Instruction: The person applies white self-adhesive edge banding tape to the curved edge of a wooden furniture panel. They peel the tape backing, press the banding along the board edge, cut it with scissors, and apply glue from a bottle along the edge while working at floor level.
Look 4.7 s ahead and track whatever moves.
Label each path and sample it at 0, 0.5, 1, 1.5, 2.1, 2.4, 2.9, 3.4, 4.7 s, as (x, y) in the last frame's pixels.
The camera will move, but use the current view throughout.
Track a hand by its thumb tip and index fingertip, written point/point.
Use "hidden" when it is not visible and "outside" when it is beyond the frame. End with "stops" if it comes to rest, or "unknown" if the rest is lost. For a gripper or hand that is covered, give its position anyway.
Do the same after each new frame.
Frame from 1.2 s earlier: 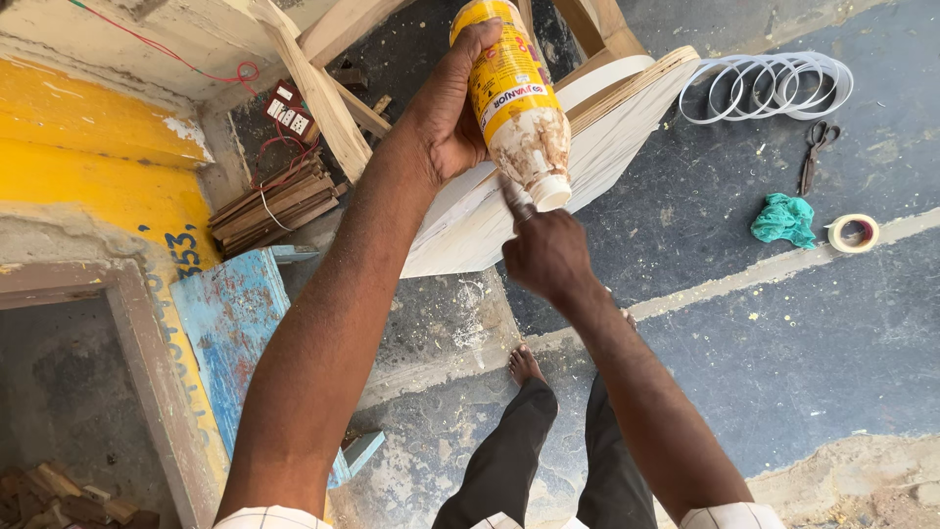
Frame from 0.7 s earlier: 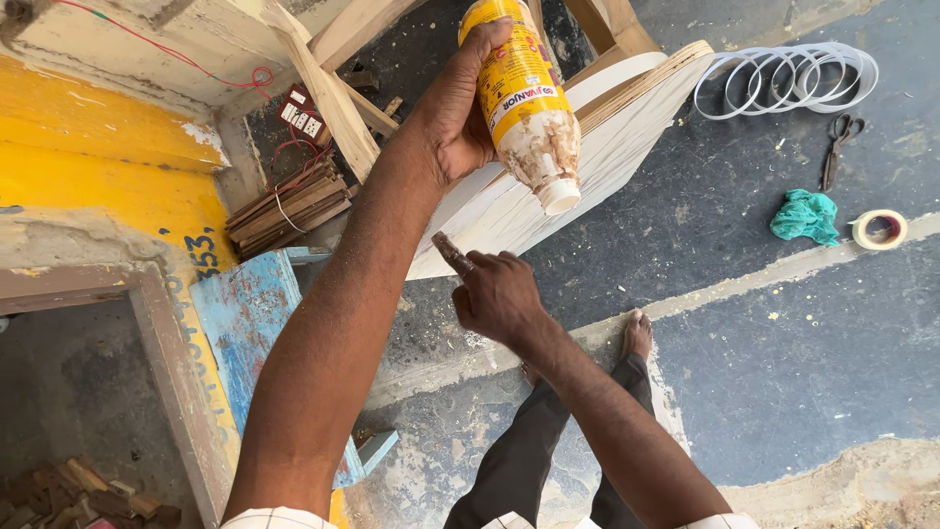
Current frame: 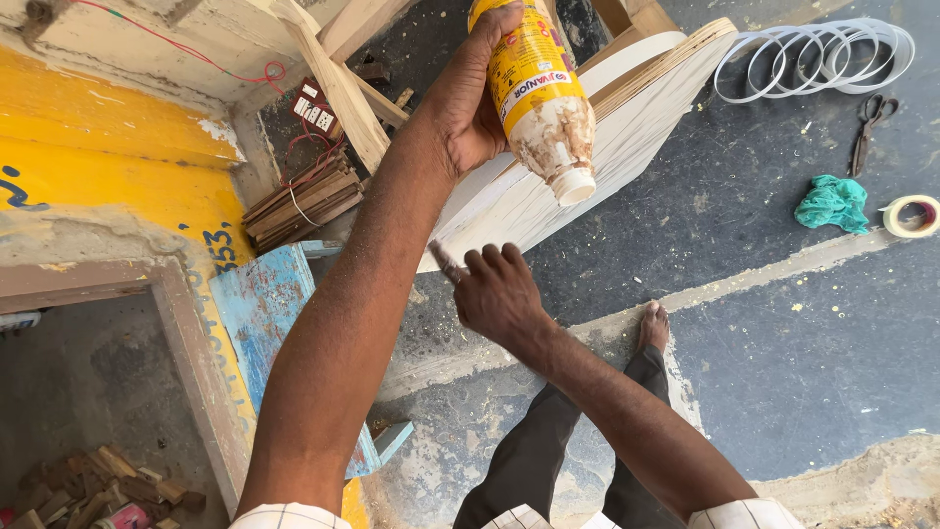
yellow-labelled glue bottle: (533, 88) (533, 87) (547, 101) (537, 99) (507, 86) (511, 84) (521, 84) (543, 107) (523, 76)
left hand: (503, 32)/(535, 41) (504, 15)/(546, 37) (535, 57)/(519, 45) (508, 40)/(525, 54) (462, 23)/(512, 41) (462, 21)/(512, 37) (482, 25)/(518, 43) (533, 79)/(503, 51) (471, 14)/(525, 29)
right hand: (466, 286)/(459, 256) (538, 238)/(530, 188) (578, 255)/(561, 247) (634, 268)/(611, 203) (561, 225)/(565, 227) (554, 239)/(526, 188) (608, 234)/(590, 200) (571, 252)/(556, 210) (574, 173)/(580, 170)

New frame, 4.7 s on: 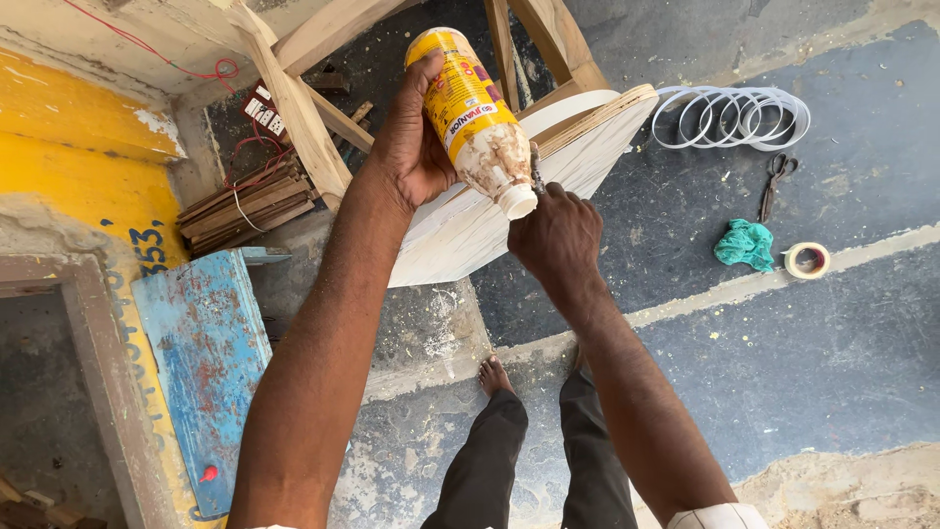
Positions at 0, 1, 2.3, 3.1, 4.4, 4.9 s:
yellow-labelled glue bottle: (470, 119) (474, 118) (477, 122) (481, 113) (514, 20) outside
left hand: (423, 60)/(475, 76) (428, 63)/(482, 76) (438, 61)/(484, 78) (439, 52)/(490, 70) outside outside
right hand: (517, 207)/(522, 205) (465, 250)/(466, 205) (415, 306)/(416, 278) (527, 222)/(521, 174) (559, 205)/(557, 159) (580, 165)/(565, 152)

